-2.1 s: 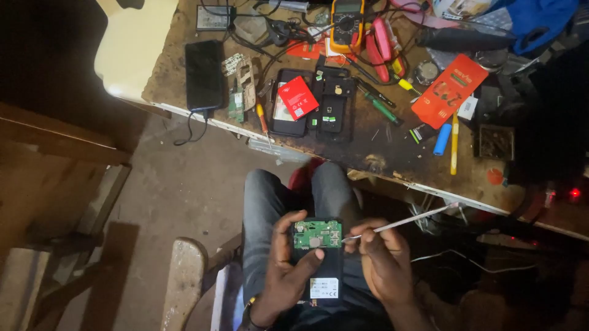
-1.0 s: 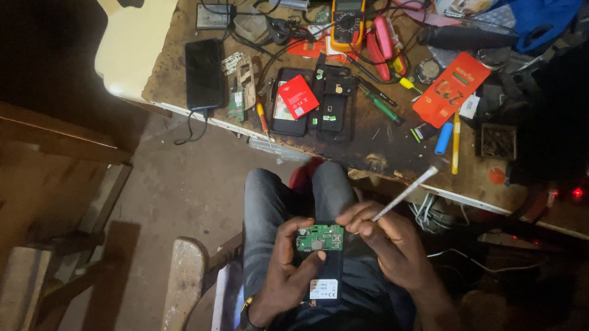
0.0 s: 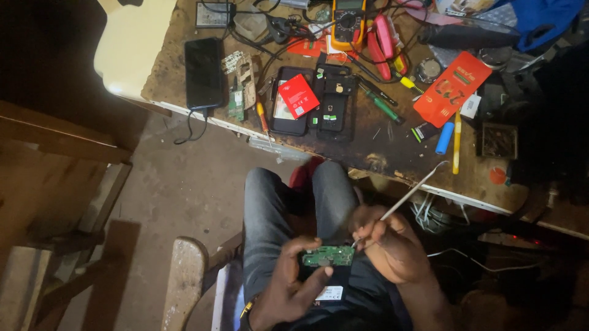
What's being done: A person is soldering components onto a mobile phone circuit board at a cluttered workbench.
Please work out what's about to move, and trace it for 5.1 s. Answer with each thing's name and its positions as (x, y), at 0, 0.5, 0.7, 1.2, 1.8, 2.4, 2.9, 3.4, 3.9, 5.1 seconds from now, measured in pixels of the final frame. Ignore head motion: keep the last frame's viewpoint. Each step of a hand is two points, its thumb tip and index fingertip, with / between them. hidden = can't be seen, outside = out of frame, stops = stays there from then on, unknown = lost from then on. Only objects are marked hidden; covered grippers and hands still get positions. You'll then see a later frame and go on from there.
green phone circuit board: (328, 257) (331, 264) (336, 271) (321, 244) (300, 222) (224, 242) (218, 256) (255, 273) (274, 262) (287, 250)
black phone body with white label: (329, 278) (333, 281) (338, 284) (326, 268) (309, 253) (205, 294) (203, 300) (265, 304) (281, 292) (292, 282)
long metal pry tool: (400, 202) (416, 213) (417, 222) (419, 165) (392, 94) stops
left hand: (325, 272)/(315, 242) (328, 278)/(320, 252) (328, 284)/(321, 264) (320, 260)/(309, 232) (305, 238)/(289, 207) (203, 298)/(184, 259) (201, 310)/(177, 265) (259, 295)/(235, 245) (277, 282)/(260, 236) (288, 264)/(274, 223)
right hand: (376, 232)/(374, 241) (385, 241)/(366, 249) (388, 252)/(372, 260) (403, 187)/(391, 199) (398, 111)/(405, 106) (255, 207)/(241, 196) (244, 225)/(238, 213) (271, 264)/(274, 255) (292, 251)/(294, 244) (304, 247)/(300, 236)

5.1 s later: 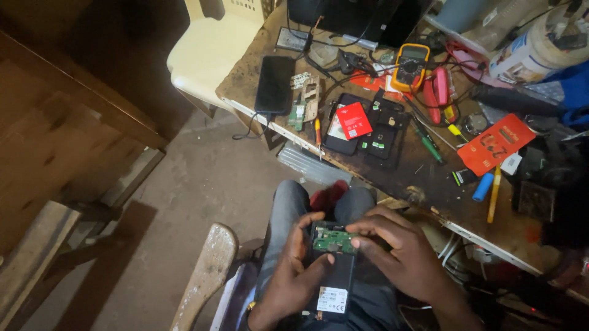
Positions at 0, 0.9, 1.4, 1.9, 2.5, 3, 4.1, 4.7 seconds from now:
green phone circuit board: (335, 241) (403, 230) (402, 210) (412, 205) (412, 209) (410, 214) (399, 213) (392, 221)
black phone body with white label: (333, 271) (335, 260) (337, 206) (343, 132) (350, 122) (349, 120) (350, 127) (350, 127)
left hand: (333, 254)/(324, 216) (335, 246)/(322, 216) (333, 195)/(322, 170) (341, 123)/(331, 103) (361, 135)/(333, 101) (359, 134)/(330, 108) (393, 213)/(392, 209) (385, 217)/(394, 211)
right hand: (354, 240)/(349, 231) (423, 230)/(419, 224) (420, 214)/(417, 207) (432, 211)/(428, 204) (430, 214)/(428, 209) (430, 220)/(426, 213) (435, 220)/(414, 212) (409, 249)/(411, 233)

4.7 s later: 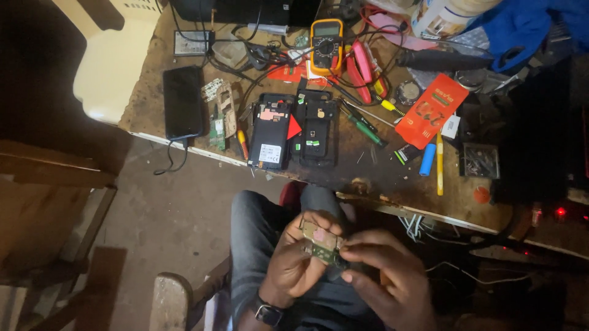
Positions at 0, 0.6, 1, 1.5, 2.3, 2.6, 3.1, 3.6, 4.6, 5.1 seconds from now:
green phone circuit board: (322, 243) (330, 241) (330, 240) (338, 245) (339, 248) (336, 249) (343, 242) (331, 254) (344, 236) (349, 189)
left hand: (315, 240)/(327, 227) (321, 244)/(340, 219) (327, 259)/(339, 218) (338, 248)/(329, 242) (339, 249)/(334, 242) (331, 251)/(335, 220) (335, 250)/(330, 236) (308, 256)/(321, 260) (320, 247)/(329, 242) (333, 198)/(335, 198)
right hand: (343, 273)/(342, 254) (346, 273)/(348, 255) (347, 272)/(351, 253) (366, 262)/(367, 237) (359, 263)/(362, 250) (359, 265)/(361, 264) (364, 256)/(364, 257) (349, 271)/(352, 269) (356, 254)/(356, 254) (411, 203)/(409, 195)

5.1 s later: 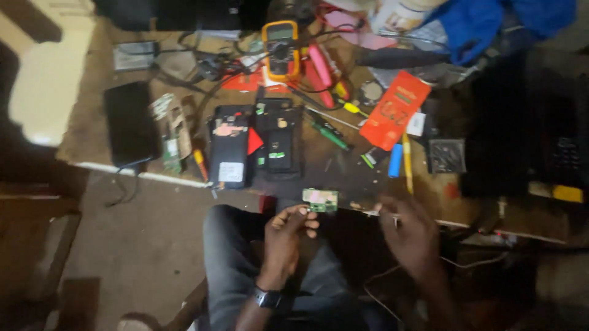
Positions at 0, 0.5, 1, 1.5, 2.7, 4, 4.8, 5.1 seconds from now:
grey slotted metal board holder: hidden hidden hidden hidden (394, 157) (329, 184) (328, 184) (326, 177)
small clear box of screws: (446, 155) (446, 155) (446, 155) (446, 155) (429, 171) hidden hidden (370, 181)
left hand: (305, 211)/(307, 210) (307, 207)/(308, 207) (309, 208)/(310, 205) (309, 205)/(310, 205) (305, 206)/(307, 207) (297, 207)/(303, 205) (298, 207)/(300, 209) (288, 222)/(293, 227)
right hand: (382, 210)/(380, 201) (428, 127)/(467, 112) (338, 163)/(331, 157) (399, 142)/(392, 135) (409, 189)/(411, 140) (347, 207)/(333, 172) (343, 208)/(334, 168) (385, 220)/(393, 198)

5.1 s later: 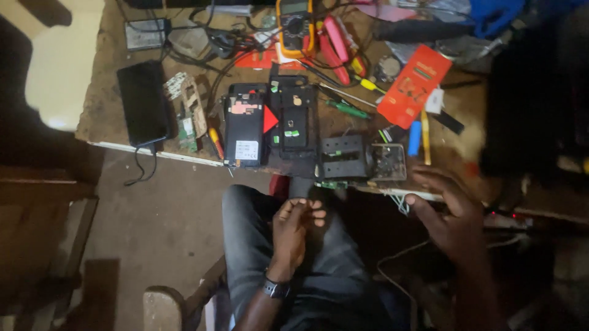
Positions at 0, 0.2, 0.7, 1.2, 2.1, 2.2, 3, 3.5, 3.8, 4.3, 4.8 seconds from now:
hot air gun with black hose: hidden hidden hidden hidden (368, 212) (330, 218) (309, 215) (312, 209) (311, 208) (314, 203) (311, 191)
black tweezers: hidden hidden hidden hidden hidden hidden hidden (335, 84) (335, 79) (405, 67) (348, 252)
left hand: (304, 201)/(309, 205) (304, 202)/(309, 206) (325, 215)/(329, 218) (423, 221)/(422, 227) (382, 243)/(388, 233) (347, 243)/(344, 248) (305, 225)/(312, 213) (314, 215)/(311, 212) (311, 213)/(311, 197) (315, 206)/(312, 197) (313, 192)/(311, 185)
right hand: (406, 197)/(415, 175) (404, 225)/(410, 206) (398, 240)/(399, 225) outside (509, 237)/(488, 222) (578, 203)/(582, 204) (449, 161)/(447, 152) (351, 92)/(349, 100) (347, 97)/(352, 99) (410, 105)/(408, 76) (348, 263)/(350, 251)

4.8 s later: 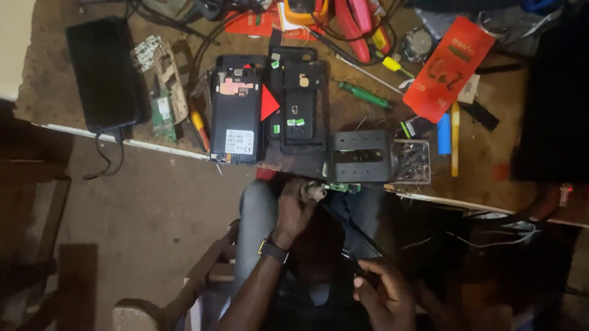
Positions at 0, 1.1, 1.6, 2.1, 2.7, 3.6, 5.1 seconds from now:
black tweezers: (357, 266) (347, 248) (354, 243) (351, 242) (345, 244) (342, 245) (340, 248)
right hand: (357, 279)/(358, 264) (346, 264)/(353, 255) (356, 261)/(363, 255) (349, 259)/(358, 251) (342, 259)/(354, 257) (341, 259)/(352, 255) (338, 260)/(347, 254)

